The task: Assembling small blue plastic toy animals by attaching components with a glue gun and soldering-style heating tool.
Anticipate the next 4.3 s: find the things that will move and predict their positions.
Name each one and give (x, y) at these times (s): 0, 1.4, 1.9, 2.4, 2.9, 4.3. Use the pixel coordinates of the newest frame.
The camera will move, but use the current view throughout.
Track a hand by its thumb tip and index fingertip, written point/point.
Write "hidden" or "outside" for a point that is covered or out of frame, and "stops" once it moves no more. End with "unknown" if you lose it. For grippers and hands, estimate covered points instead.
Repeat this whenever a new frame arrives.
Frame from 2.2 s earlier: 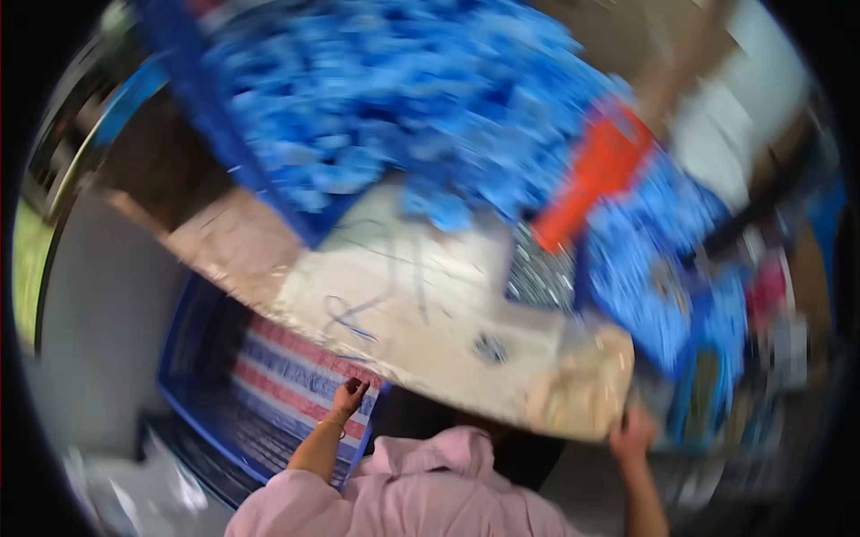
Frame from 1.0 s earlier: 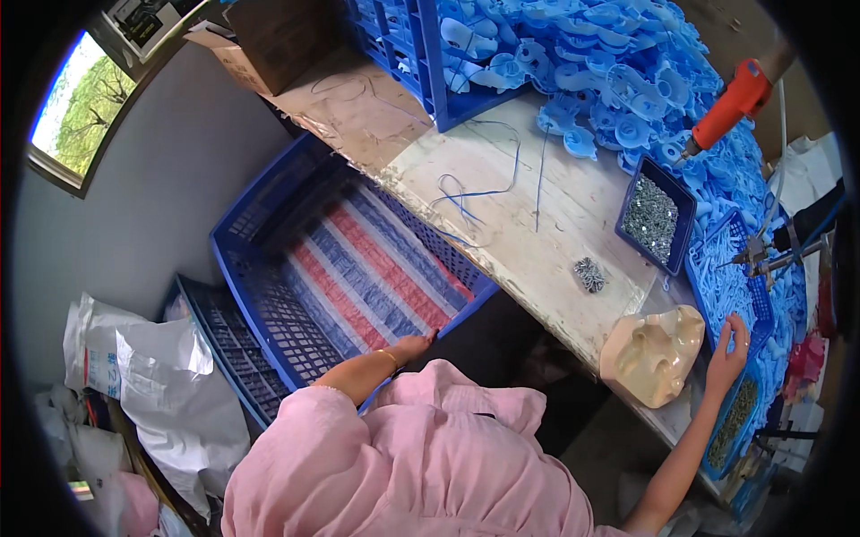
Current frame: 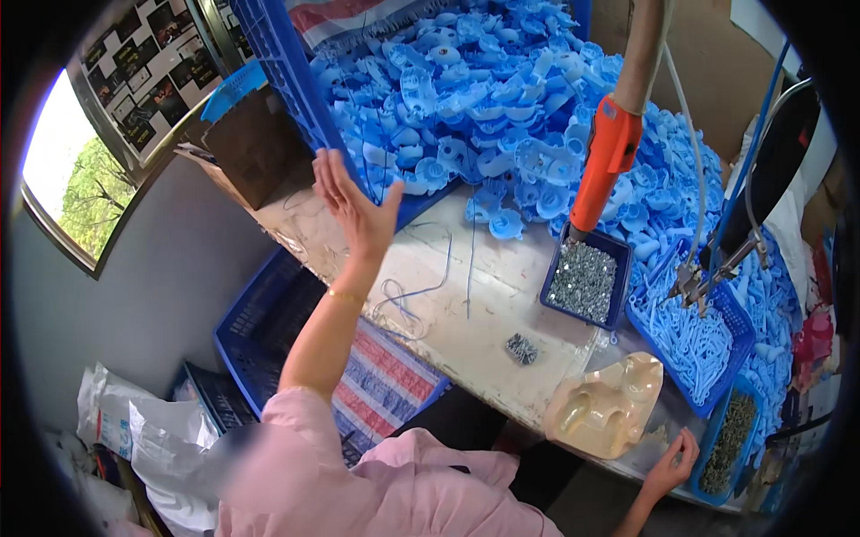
left hand: (396, 191)/(348, 155) (395, 153)/(398, 139) (484, 114)/(472, 88) (521, 119)/(510, 103) (550, 103)/(535, 76) (495, 124)/(506, 97)
right hand: (682, 440)/(685, 434) (661, 439)/(661, 435) (661, 447)/(663, 445) (665, 449)/(665, 449) (665, 454)/(664, 455) (670, 447)/(670, 450)

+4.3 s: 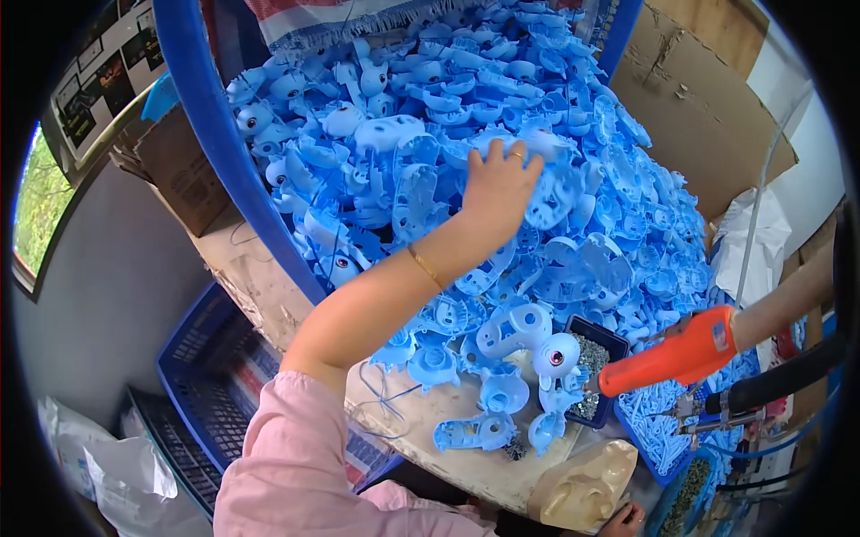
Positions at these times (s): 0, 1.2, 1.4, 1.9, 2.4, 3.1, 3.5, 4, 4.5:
blue toy leg: hidden hidden hidden hidden hidden hidden (605, 470) (568, 486) (567, 479)
left hand: (510, 186)/(532, 154) (468, 169)/(482, 143) (513, 219)/(526, 194) (531, 513)/(549, 513) (550, 506)/(568, 505) (641, 470)/(662, 448) (581, 485)/(603, 466) (541, 499)/(564, 495) (540, 489)/(565, 480)
right hand: (631, 505)/(630, 505) (617, 507)/(617, 506) (609, 515)/(609, 513) (595, 507)/(605, 494) (711, 395)/(718, 389) (654, 461)/(651, 449) (692, 298)/(690, 287) (723, 352)/(727, 340) (729, 345)/(734, 338)

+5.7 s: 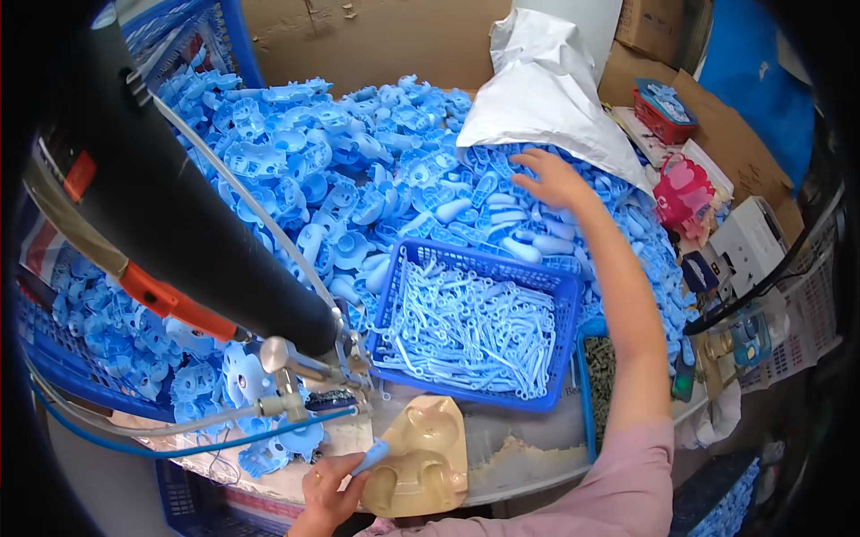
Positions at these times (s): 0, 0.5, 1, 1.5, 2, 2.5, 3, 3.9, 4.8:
blue toy body shell: (304, 432) (304, 432) (304, 432) (304, 432) (304, 432) (286, 413) (361, 494) (406, 466) (423, 465)
blue toy leg: (372, 456) (368, 450) (356, 445) (376, 460) (381, 486) (380, 501) stops
left hand: (363, 473)/(358, 460) (361, 466)/(353, 452) (348, 460)/(342, 447) (364, 476)/(364, 464) (385, 506)/(393, 492) (314, 439)/(309, 425) (317, 489)/(320, 453) (389, 493)/(383, 454) (429, 445)/(437, 419)
right hand: (514, 185)/(512, 160) (537, 199)/(547, 178) (564, 179)/(573, 167) (577, 224)/(576, 210) (450, 475)/(447, 469) (421, 476)/(418, 471) (406, 499)/(413, 461) (431, 483)/(406, 467) (442, 446)/(440, 433)

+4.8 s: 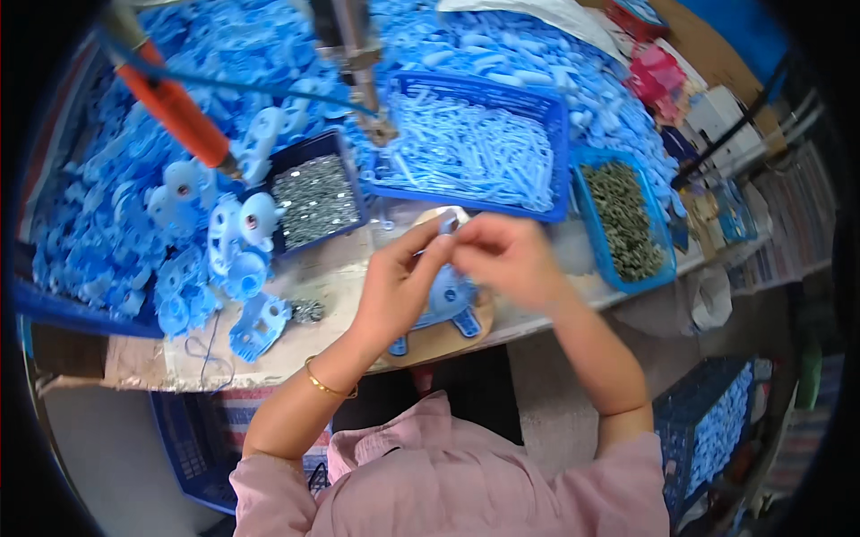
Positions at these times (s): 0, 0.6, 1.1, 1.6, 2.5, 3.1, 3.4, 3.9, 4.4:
orange electric screwdriver: (172, 107) (172, 107) (172, 107) (172, 107) (172, 107) (172, 107) (172, 107) (172, 107) (187, 148)
blue toy body shell: (441, 289) (441, 289) (441, 289) (441, 289) (441, 289) (429, 281) (431, 283) (427, 283) (412, 297)
thin blue link rod: (449, 228) (415, 265) (424, 282) (454, 306) (437, 306) (427, 295) (428, 300) (435, 300) (435, 299)
small metal spring: hidden hidden (595, 221) (461, 300) (442, 302) (447, 297) (449, 295) (453, 295) hidden
left hand: (445, 244)/(447, 222) (410, 262)/(430, 270) (427, 286)/(426, 284) (449, 308)/(441, 303) (437, 317)/(436, 308) (409, 309)/(401, 279) (409, 310)/(403, 298) (410, 305)/(401, 304) (346, 265)/(342, 254)
right hand: (457, 251)/(453, 241) (612, 220)/(616, 221) (599, 215)/(592, 211) (468, 288)/(459, 282) (451, 309)/(442, 299) (455, 288)/(456, 271) (456, 297)/(452, 285) (461, 290)/(454, 280) (145, 173)/(156, 97)

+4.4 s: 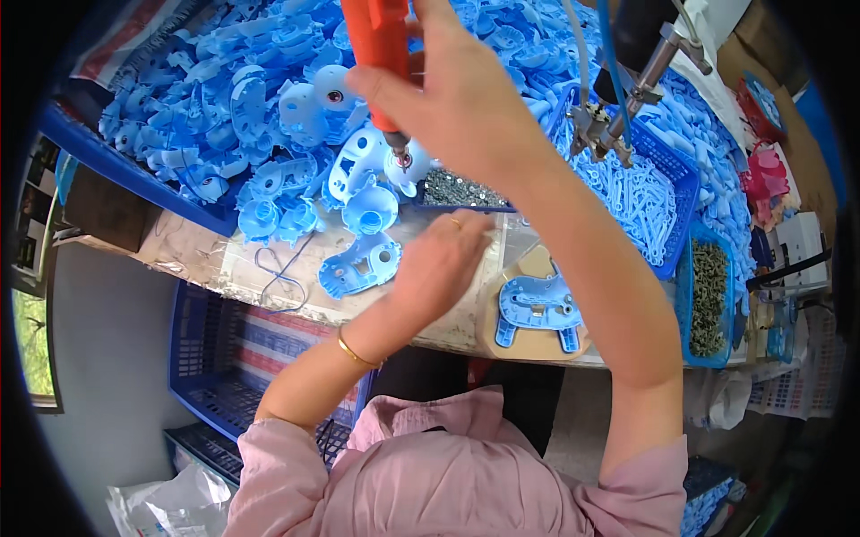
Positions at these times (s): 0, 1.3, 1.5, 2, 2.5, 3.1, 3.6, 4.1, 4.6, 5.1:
orange electric screwdriver: (379, 56) (606, 121) (615, 129) (627, 142) (593, 187) (588, 199) (493, 90) stops
black auto-feed screwdriver: (640, 54) (640, 54) (640, 54) (640, 54) (640, 54) (640, 54) (640, 54) (685, 155) (719, 209) (716, 137)
blue toy body shell: (540, 295) (540, 295) (540, 295) (540, 295) (531, 304) (536, 306) (557, 291) (554, 285) (557, 283) (540, 299)
blue toy leg: (568, 338) (568, 338) (568, 338) (568, 338) (568, 338) (568, 338) (568, 338) (568, 338) (568, 338) (562, 366)
left hand: (484, 243)/(484, 230) (512, 265)/(508, 254) (520, 270)/(514, 259) (525, 292)/(524, 277) (524, 315)/(521, 258) (521, 301)/(515, 260) (522, 323)/(525, 288) (538, 347)/(553, 319) (546, 335)/(550, 319) (532, 349)/(544, 330)
right hand: (357, 52)/outside (519, 169)/(519, 132) (533, 177)/(530, 138) (546, 199)/(532, 149) (528, 238)/(523, 199) (523, 240)/(528, 229) (696, 122)/(725, 72) (690, 69)/(662, 0) (680, 210)/(682, 152) unknown

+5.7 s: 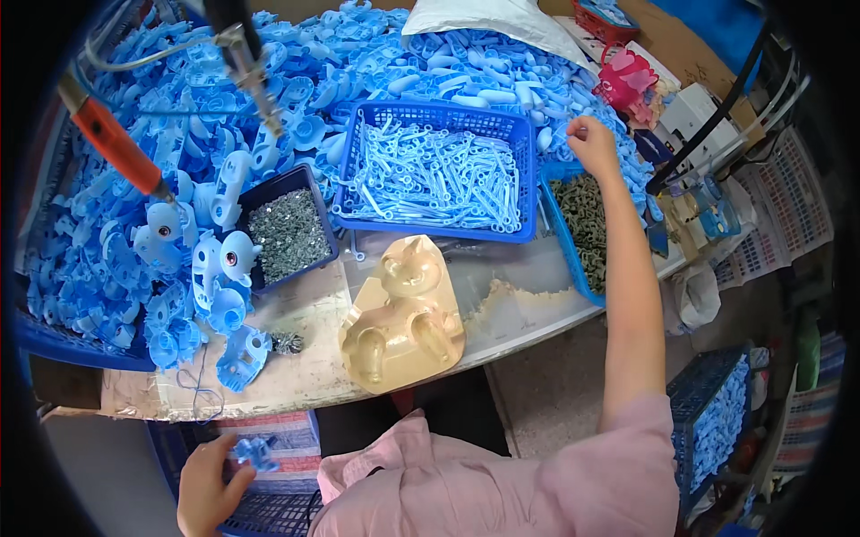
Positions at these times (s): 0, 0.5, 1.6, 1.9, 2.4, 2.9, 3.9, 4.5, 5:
blue toy body shell: (239, 345) (239, 345) (239, 345) (239, 345) (242, 348) (334, 356) (393, 313) (398, 309) (406, 312)
blue toy leg: hidden (460, 312) (431, 337) (427, 335) (419, 330) (423, 345) stops
blue toy leg: hidden hidden (438, 247) (379, 357) (360, 363) (360, 363) (360, 363) hidden hidden
left hand: (253, 476)/(234, 442) (447, 338)/(470, 295) (433, 389)/(433, 358) (305, 398)/(301, 383) (256, 389)/(244, 383) (347, 416)/(334, 402) (383, 377)/(358, 308) (391, 363)/(379, 300) (391, 358)/(382, 306)
right hand: (569, 140)/(569, 128) (472, 291)/(455, 279) (452, 245)/(455, 217) (389, 343)/(383, 326) (381, 338)/(375, 329) (415, 405)/(393, 399) (430, 353)/(397, 342) (435, 355)/(397, 339) (493, 210)/(496, 203)

